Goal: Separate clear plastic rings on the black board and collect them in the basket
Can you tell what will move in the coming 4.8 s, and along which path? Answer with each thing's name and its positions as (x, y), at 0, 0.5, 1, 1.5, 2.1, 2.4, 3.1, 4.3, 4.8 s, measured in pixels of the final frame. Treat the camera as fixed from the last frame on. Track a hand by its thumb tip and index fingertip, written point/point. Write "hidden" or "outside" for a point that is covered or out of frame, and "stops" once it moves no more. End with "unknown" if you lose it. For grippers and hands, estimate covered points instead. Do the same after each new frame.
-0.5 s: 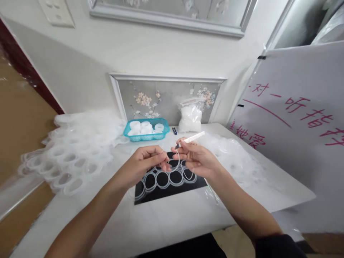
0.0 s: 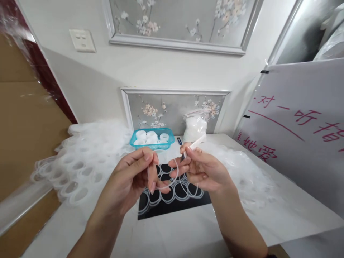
white-handled craft knife: (193, 146) (192, 144) (250, 139) (207, 164) (200, 170) (199, 173) (206, 153) (198, 161) (204, 156)
bunch of thin clear plastic rings: (171, 176) (176, 170) hidden hidden hidden hidden (191, 169) (181, 179) hidden
left hand: (154, 155)/(155, 166) (159, 151)/(162, 160) (180, 182)/(179, 167) (187, 189)/(189, 179) (189, 189)/(190, 178) (189, 190)/(191, 178) (186, 168)/(186, 155) (185, 169)/(185, 172) (142, 170)/(139, 166)
right hand: (186, 148)/(181, 155) (184, 147)/(180, 153) (230, 145)/(234, 148) (195, 169)/(194, 174) (193, 171)/(192, 177) (193, 176)/(190, 178) (195, 155)/(193, 157) (202, 157)/(200, 159) (194, 165)/(194, 167)

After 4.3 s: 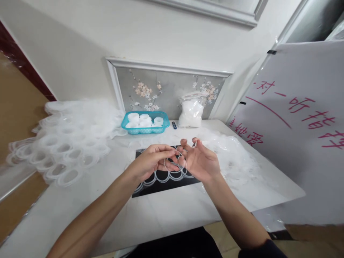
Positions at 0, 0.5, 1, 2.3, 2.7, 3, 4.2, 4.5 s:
white-handled craft knife: (195, 144) (197, 140) (195, 134) (155, 163) (157, 178) (179, 121) (170, 168) (172, 168)
clear plastic sheet of die-cut rings: (163, 168) (164, 162) stops
left hand: (180, 152)/(180, 155) (134, 154)/(131, 150) (134, 140)/(133, 141) (141, 192)/(140, 191) (141, 191)/(140, 190) (140, 192)/(140, 190) (153, 193)/(151, 189) (153, 193)/(152, 188)
right hand: (199, 140)/(197, 142) (187, 149)/(187, 151) (187, 144)/(186, 146) (142, 173)/(142, 175) (146, 172)/(142, 175) (158, 123)/(159, 125) (158, 175)/(157, 177) (158, 175)/(157, 177)

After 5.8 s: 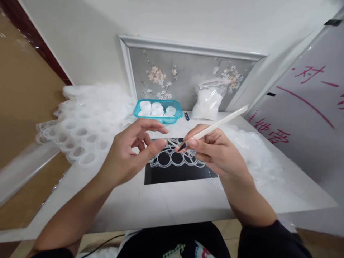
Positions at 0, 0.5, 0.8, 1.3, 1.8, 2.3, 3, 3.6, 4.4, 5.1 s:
white-handled craft knife: (214, 127) (213, 125) (212, 126) (212, 126) (212, 126) (208, 127) (207, 126) (208, 126) (207, 126) (199, 132)
bunch of thin clear plastic rings: (184, 153) (191, 155) (190, 157) (190, 157) (187, 158) (187, 159) (185, 157) (186, 155) (182, 153) (182, 152)
left hand: (165, 143)/(163, 133) (174, 149)/(180, 143) (173, 146)/(181, 146) (173, 146)/(180, 147) (170, 149)/(179, 146) (171, 144)/(174, 150) (168, 142)/(163, 146) (168, 141)/(161, 145) (169, 134)/(161, 139) (169, 125)/(161, 126)
right hand: (188, 139)/(186, 142) (195, 136)/(191, 138) (196, 134)/(192, 139) (198, 133)/(192, 138) (199, 133)/(195, 139) (196, 130)/(192, 137) (198, 126)/(193, 136) (201, 124)/(192, 132) (195, 126)/(190, 132) (193, 131)/(185, 136)

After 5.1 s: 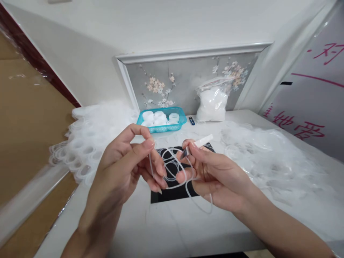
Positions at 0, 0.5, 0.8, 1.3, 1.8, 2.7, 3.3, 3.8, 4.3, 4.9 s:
white-handled craft knife: (198, 144) (202, 141) (199, 140) (204, 141) (206, 141) (207, 140) (209, 139) (219, 142) (213, 142) (216, 145)
bunch of thin clear plastic rings: (178, 173) (177, 171) (181, 172) (190, 170) (196, 175) (193, 169) (195, 169) (199, 169) (201, 170) (198, 167)
left hand: (158, 140)/(152, 141) (167, 140)/(157, 142) (169, 143)/(160, 139) (174, 152)/(168, 151) (189, 181)/(192, 177) (191, 183)/(195, 184) (193, 179)/(195, 182) (192, 176)/(196, 179) (193, 175)/(195, 181) (192, 176)/(193, 185)
right hand: (190, 144)/(183, 150) (192, 141)/(188, 148) (191, 140)/(188, 144) (197, 141)/(193, 146) (200, 138)/(192, 143) (199, 135)/(194, 137) (199, 135)/(191, 137) (206, 135)/(201, 141) (205, 133)/(198, 138) (202, 139)/(198, 142)

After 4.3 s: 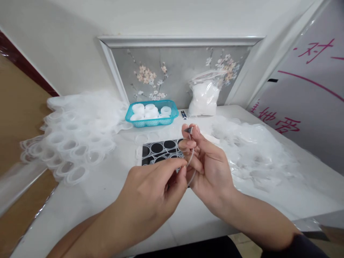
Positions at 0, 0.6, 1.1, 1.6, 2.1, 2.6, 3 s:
white-handled craft knife: (202, 135) (206, 139) (218, 123) (258, 130) (245, 161) (196, 139) (200, 135)
bunch of thin clear plastic rings: (190, 165) (187, 162) (193, 157) (240, 152) (228, 174) (187, 167) (186, 153)
left hand: (181, 170)/(183, 176) (180, 171)/(181, 180) (179, 171)/(186, 181) (192, 125)/(190, 134) (220, 169)/(228, 156) (183, 159)/(184, 154) (185, 156)/(190, 163)
right hand: (195, 125)/(187, 132) (191, 132)/(187, 136) (211, 117)/(209, 119) (237, 132)/(233, 132) (242, 162)/(235, 164) (188, 145)/(185, 150) (192, 142)/(190, 147)

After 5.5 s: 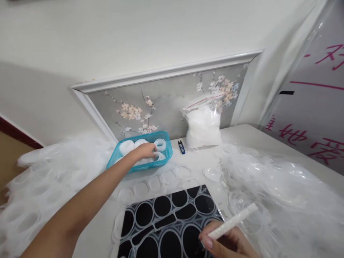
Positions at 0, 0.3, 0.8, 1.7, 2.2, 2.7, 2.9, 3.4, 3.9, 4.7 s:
white-handled craft knife: hidden hidden (231, 226) (223, 255) outside outside outside outside outside outside
clear plastic sheet of die-cut rings: (167, 221) (167, 221) (167, 221) (167, 221) (167, 221) (172, 235) (168, 245) stops
left hand: (155, 157)/(154, 156) (155, 156)/(155, 156) (160, 155)/(162, 158) outside outside outside outside outside outside outside

